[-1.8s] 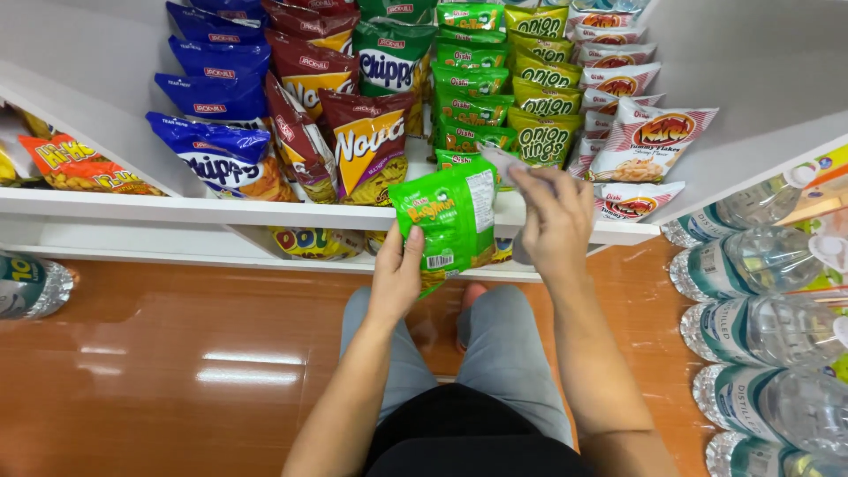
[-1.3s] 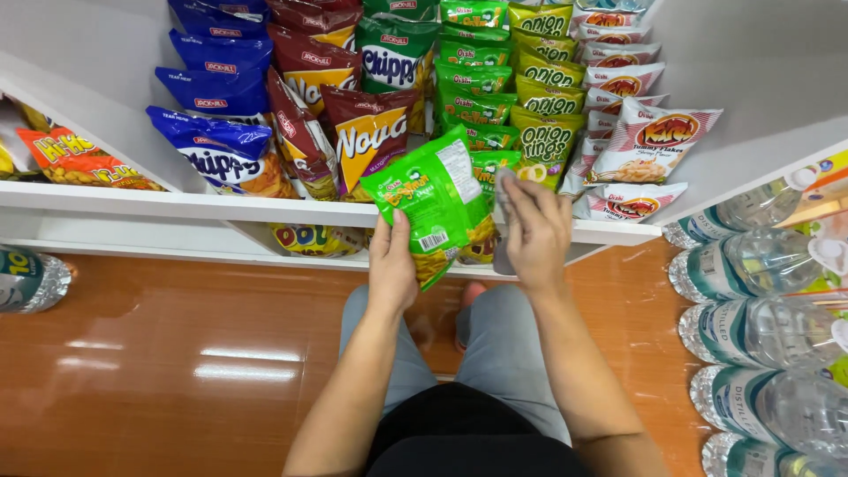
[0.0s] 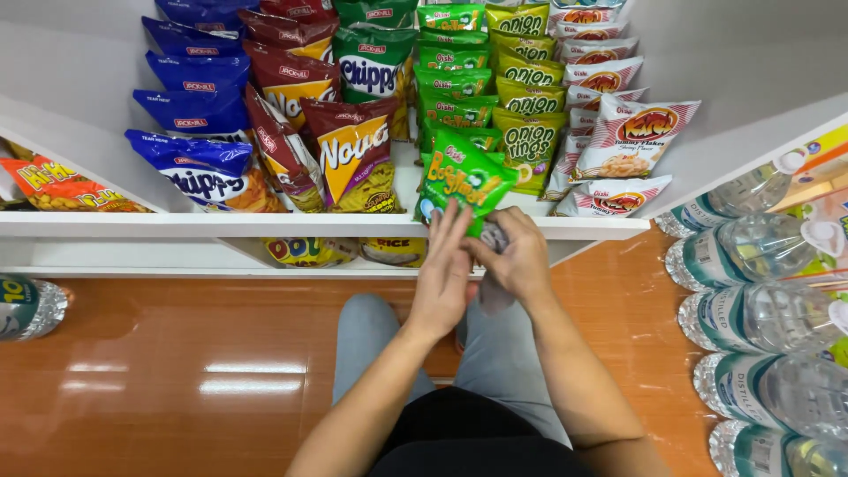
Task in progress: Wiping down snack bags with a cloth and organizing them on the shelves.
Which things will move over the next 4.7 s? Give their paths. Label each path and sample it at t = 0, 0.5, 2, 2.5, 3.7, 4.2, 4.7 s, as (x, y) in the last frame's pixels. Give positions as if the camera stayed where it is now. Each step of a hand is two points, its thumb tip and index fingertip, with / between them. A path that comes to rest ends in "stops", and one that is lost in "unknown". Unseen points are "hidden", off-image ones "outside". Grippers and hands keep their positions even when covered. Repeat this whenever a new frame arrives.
green Boogyman snack bag: (464, 183) (512, 169) (460, 186) (461, 185) (457, 197) stops
gray cleaning cloth: (494, 265) (541, 237) (506, 251) (519, 246) (510, 224) (510, 224) (499, 224)
maroon Nova chip bag: (354, 154) (354, 154) (354, 154) (354, 154) (383, 153) (396, 163) (359, 156)
left hand: (460, 249)/(469, 206) (430, 180)/(411, 145) (435, 211)/(417, 194) (454, 197)/(422, 165) (377, 151)/(341, 138) (396, 173)/(364, 137) (340, 157)/(306, 134)
right hand: (461, 245)/(479, 218) (526, 198)/(532, 185) (481, 216)/(489, 198) (487, 225)/(498, 190) (497, 214)/(511, 184) (501, 212)/(513, 186) (502, 209)/(512, 178)

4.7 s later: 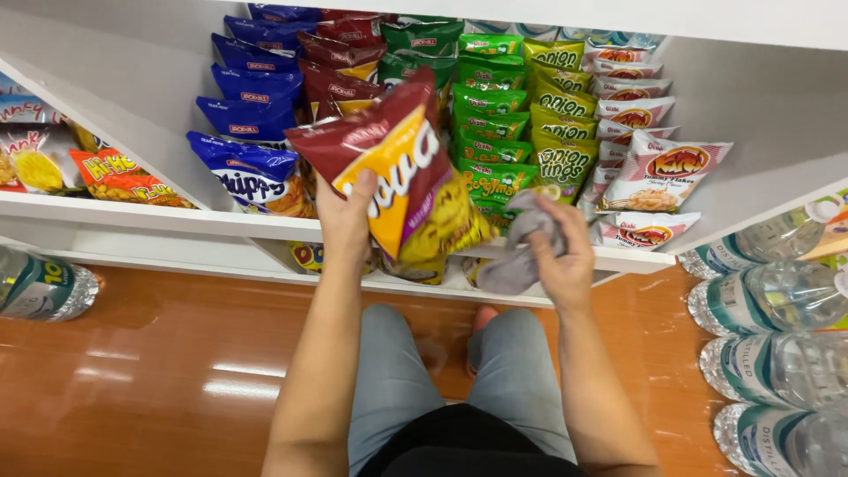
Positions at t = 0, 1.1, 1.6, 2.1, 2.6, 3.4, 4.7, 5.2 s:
gray cleaning cloth: (522, 245) (471, 224) (457, 240) (528, 212) (459, 307) (488, 221) (461, 195) (459, 297)
maroon Nova chip bag: (395, 172) (466, 266) (463, 289) (459, 278) (433, 237) (439, 258) (442, 248) (393, 213)
left hand: (376, 173)/(345, 149) (470, 266)/(450, 223) (478, 281)/(456, 232) (455, 269)/(442, 234) (411, 228)/(405, 205) (410, 231)/(402, 209) (426, 226)/(414, 204) (348, 199)/(340, 186)
right hand: (526, 231)/(537, 202) (479, 248)/(473, 221) (461, 264)/(452, 242) (543, 223)/(519, 211) (455, 321)/(434, 308) (481, 213)/(473, 185) (473, 218)/(458, 194) (493, 311)/(457, 306)

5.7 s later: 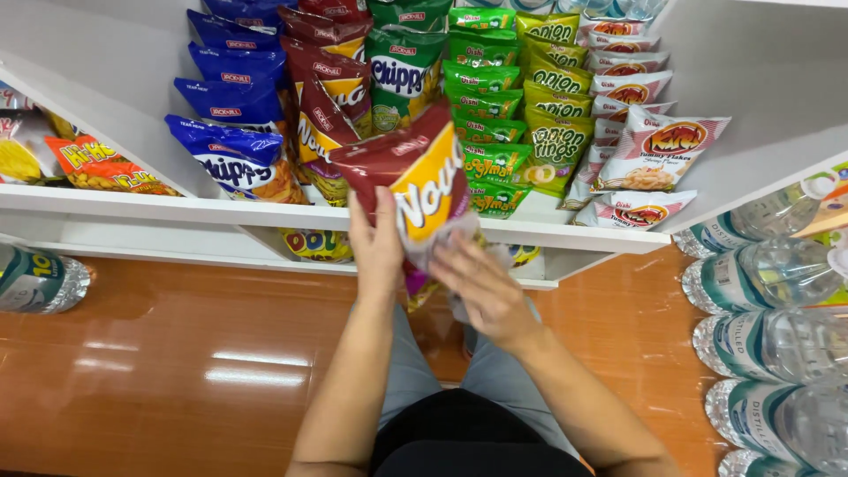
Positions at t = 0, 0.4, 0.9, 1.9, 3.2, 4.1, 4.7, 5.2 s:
gray cleaning cloth: (448, 249) (553, 301) (512, 304) (524, 195) (478, 250) (433, 229) (472, 215) (480, 250)
maroon Nova chip bag: (416, 196) (476, 229) (498, 181) (466, 230) (406, 187) (436, 190) (426, 198) (431, 194)
left hand: (387, 186)/(374, 169) (435, 186)/(422, 176) (512, 263)/(471, 185) (477, 294)/(433, 212) (392, 230)/(380, 189) (371, 220)/(390, 182) (425, 225)/(408, 199) (441, 219)/(388, 169)
right hand: (449, 278)/(427, 266) (519, 210)/(511, 195) (514, 240)/(510, 202) (531, 176)/(524, 149) (486, 260)/(468, 244) (447, 265)/(418, 244) (477, 225)/(463, 193) (483, 254)/(486, 190)

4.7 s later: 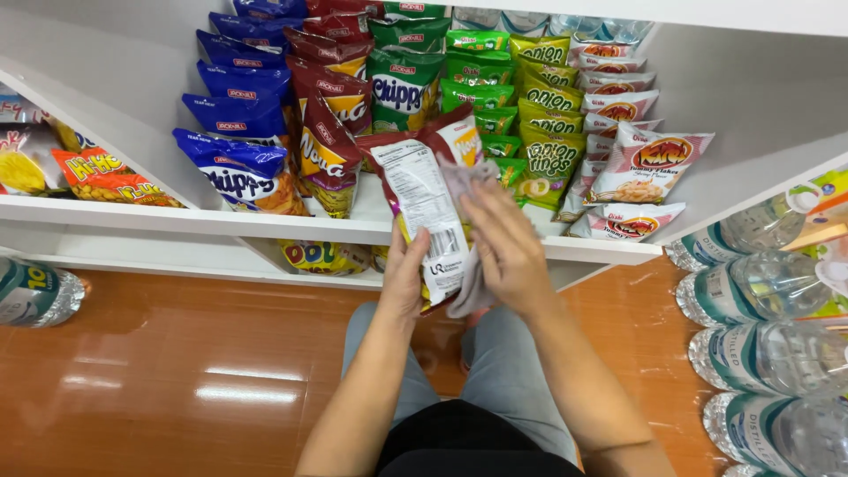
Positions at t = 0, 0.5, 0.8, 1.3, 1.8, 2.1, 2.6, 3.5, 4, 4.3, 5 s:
gray cleaning cloth: (469, 219) (477, 252) (499, 306) (512, 266) (476, 222) (468, 161) (504, 198) (438, 227) (501, 209) (440, 207) (456, 255)
maroon Nova chip bag: (424, 205) (429, 198) (476, 187) (434, 201) (402, 188) (442, 219) (445, 234) (453, 215) (437, 229) (415, 198) (366, 181)
left hand: (424, 230)/(407, 207) (439, 221)/(388, 175) (442, 250)/(413, 188) (404, 218)/(390, 190) (398, 209)/(367, 182) (454, 234)/(402, 190) (453, 252)/(405, 199) (458, 251)/(422, 200) (438, 242)/(412, 207) (406, 215)/(397, 194) (340, 190)/(332, 175)
right hand: (474, 228)/(461, 197) (479, 255)/(482, 195) (506, 242)/(499, 205) (502, 241)/(509, 208) (462, 265)/(450, 248) (454, 234)/(456, 178) (489, 187)/(526, 153) (425, 245)/(432, 229) (499, 181)/(499, 157) (419, 260)/(421, 207) (465, 258)/(440, 239)

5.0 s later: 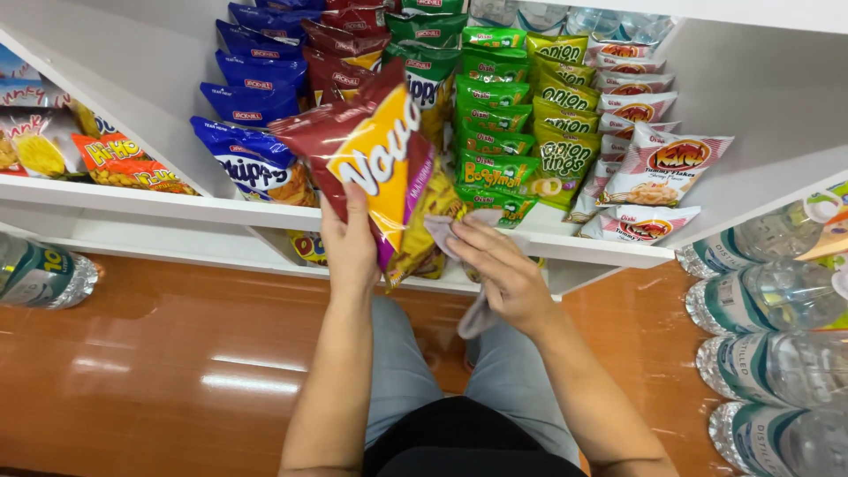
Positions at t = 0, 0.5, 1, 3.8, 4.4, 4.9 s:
gray cleaning cloth: (466, 249) (455, 256) (512, 285) (484, 172) (406, 194) (401, 172)
maroon Nova chip bag: (378, 172) (376, 166) (445, 198) hidden hidden hidden
left hand: (352, 180)/(344, 166) (322, 177)/(328, 168) (415, 218)/(376, 164) unknown
right hand: (475, 252)/(451, 232) (462, 274)/(441, 256) (476, 256)/(496, 192) (504, 160)/(511, 136) (378, 164)/(394, 138) (366, 128)/(395, 99)

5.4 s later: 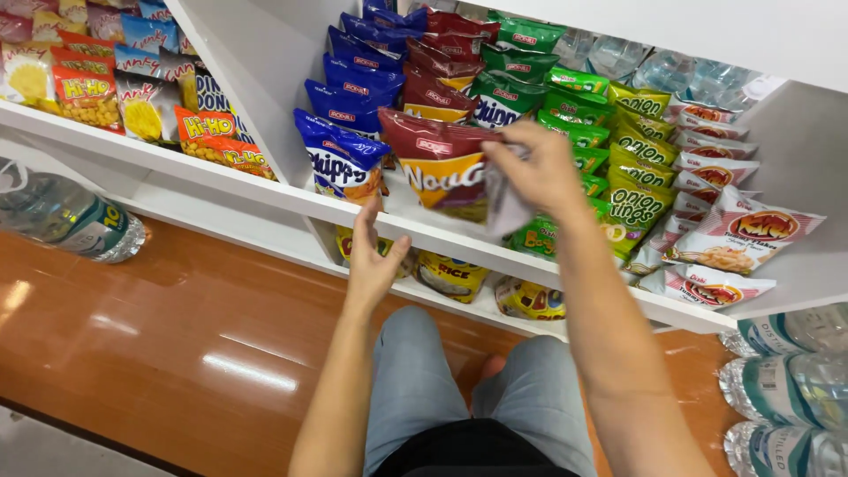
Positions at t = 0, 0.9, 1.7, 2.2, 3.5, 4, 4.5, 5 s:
gray cleaning cloth: (504, 199) (527, 245) (543, 237) (479, 251) (505, 305) (526, 270) (577, 306) (520, 277)
maroon Nova chip bag: (444, 166) (490, 242) (501, 263) (481, 219) (434, 199) (437, 213) (524, 226) (507, 207)
left hand: (413, 236)/(377, 201) (495, 279)/(471, 217) (506, 297)/(473, 223) (446, 263)/(446, 200) (402, 218)/(406, 191) (399, 228)/(409, 203) (485, 217)/(451, 179) (517, 271)/(472, 183)
right hand: (489, 147)/(488, 143) (520, 250)/(511, 227) (549, 225)/(530, 209) (480, 283)/(460, 264) (537, 313)/(500, 313) (545, 268)/(521, 258) (546, 240)/(515, 232) (509, 281)/(538, 230)

